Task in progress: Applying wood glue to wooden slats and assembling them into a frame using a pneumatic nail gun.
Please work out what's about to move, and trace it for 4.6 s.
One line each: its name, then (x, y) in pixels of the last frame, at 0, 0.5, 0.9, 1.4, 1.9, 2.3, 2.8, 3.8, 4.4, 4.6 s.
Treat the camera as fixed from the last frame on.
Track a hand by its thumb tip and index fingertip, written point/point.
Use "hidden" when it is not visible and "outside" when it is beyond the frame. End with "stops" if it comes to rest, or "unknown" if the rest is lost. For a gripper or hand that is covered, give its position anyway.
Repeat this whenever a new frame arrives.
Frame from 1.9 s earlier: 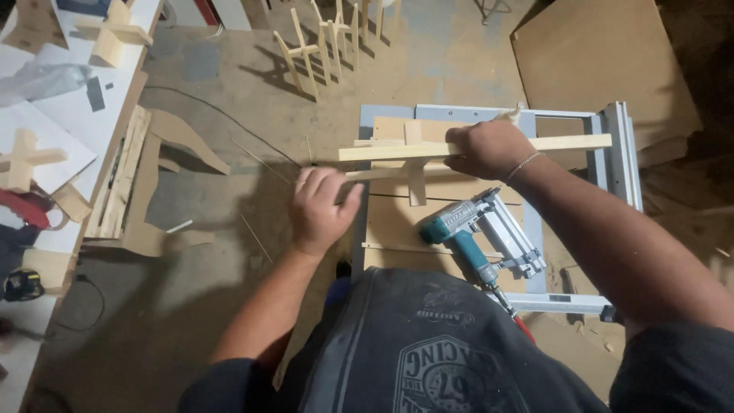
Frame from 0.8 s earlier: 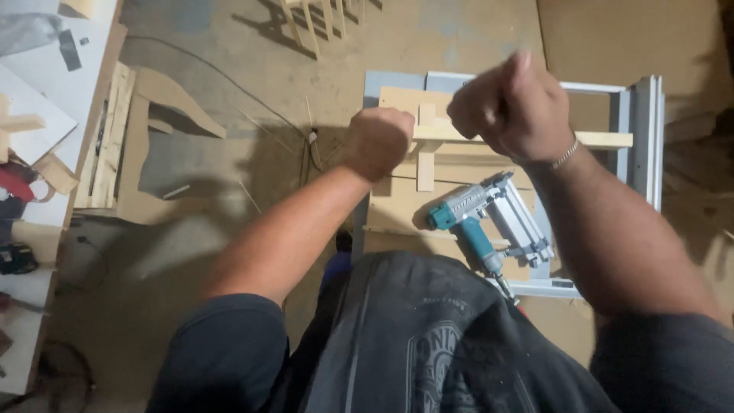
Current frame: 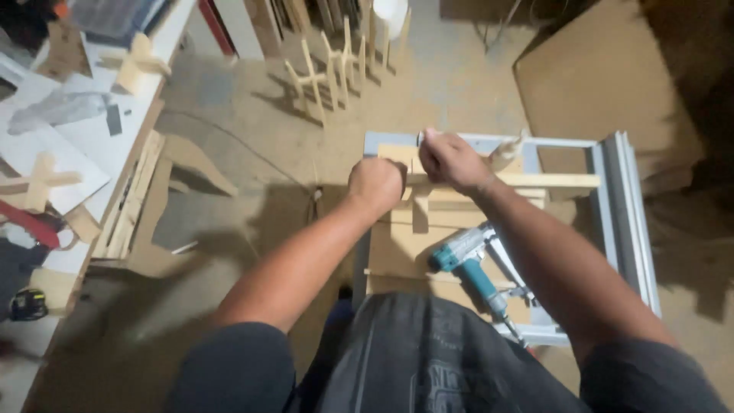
H-shaped wooden frame: (464, 188) (470, 205) (463, 164) (458, 156) (470, 147) (473, 142) (474, 141) (479, 128) (442, 108) (442, 116)
left hand: (394, 172)/(391, 184) (392, 215)/(386, 204) (377, 251)/(374, 237) (378, 242)/(377, 231) (403, 237)/(394, 222) (401, 232)/(395, 220) (406, 236)/(399, 220) (412, 223)/(400, 214) (357, 171)/(401, 212) (361, 182)/(403, 218)
right hand: (425, 129)/(429, 169) (518, 210)/(511, 192) (542, 204)/(544, 196) (538, 197)/(540, 183) (448, 250)/(450, 217) (450, 248)/(449, 219) (445, 247)/(448, 215) (445, 260)/(450, 234) (398, 248)/(410, 176) (390, 249)/(397, 176)

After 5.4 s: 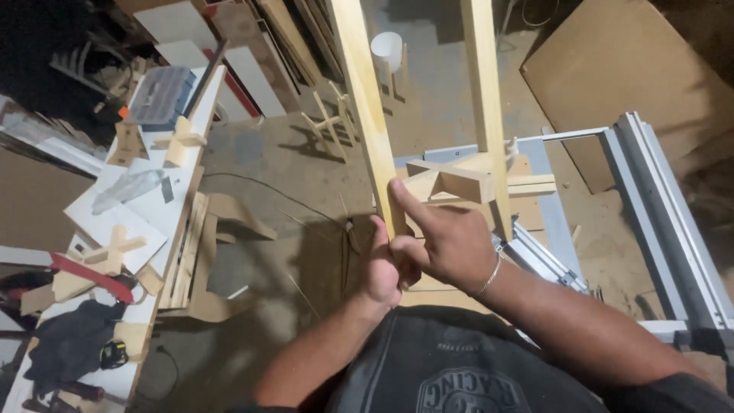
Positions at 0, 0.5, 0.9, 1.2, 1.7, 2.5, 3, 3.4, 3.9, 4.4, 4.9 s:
H-shaped wooden frame: (434, 149) (424, 142) (409, 152) (465, 185) (484, 209) (472, 240) (472, 241) (466, 218) (458, 203) (451, 190) (437, 181)
teal and silver pneumatic nail gun: (518, 257) (518, 257) (518, 257) (525, 255) (523, 257) (571, 316) (576, 317) (530, 282) (488, 263) stops
left hand: (373, 220)/(409, 250) (369, 216)/(398, 246) (374, 207)/(359, 231) (408, 240)/(394, 243) (424, 243)/(407, 247) (402, 262)/(394, 257) (404, 266)/(396, 260) (392, 248)/(387, 252) (392, 223)/(380, 222) (389, 211)/(384, 192) (415, 260)/(410, 264)
right hand: (394, 252)/(395, 187) (422, 273)/(414, 235) (533, 278)/(543, 296) (500, 301)/(511, 277) (502, 288)/(509, 255) (583, 360)/(614, 328) (580, 360)/(618, 339) (537, 321)/(550, 281) (470, 292)/(474, 259) (475, 216)/(480, 173) (470, 185)/(480, 174)

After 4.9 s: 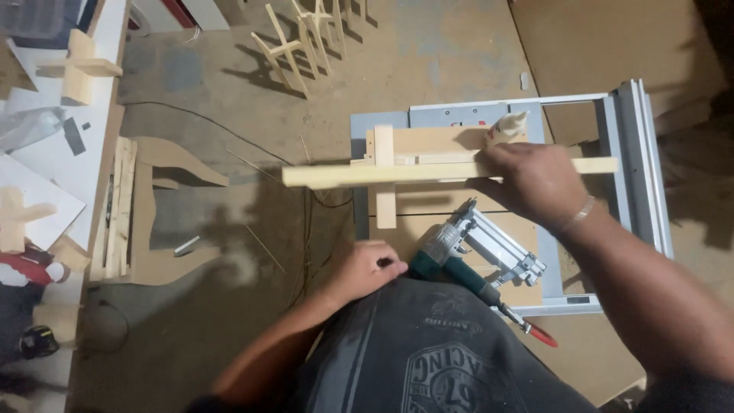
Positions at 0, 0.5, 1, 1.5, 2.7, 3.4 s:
H-shaped wooden frame: (436, 173) (463, 42) (477, 52) (477, 54) (463, 216) (471, 214)
left hand: (403, 260)/(397, 263) (371, 156)/(398, 169) (370, 166)/(396, 182) (368, 168)/(397, 185) (361, 237)/(332, 241) (385, 247)/(364, 233)
right hand: (475, 182)/(489, 171) (536, 138)/(519, 145) (536, 156)/(518, 165) (537, 154)/(517, 161) (515, 231)/(518, 210) (494, 245)/(509, 235)

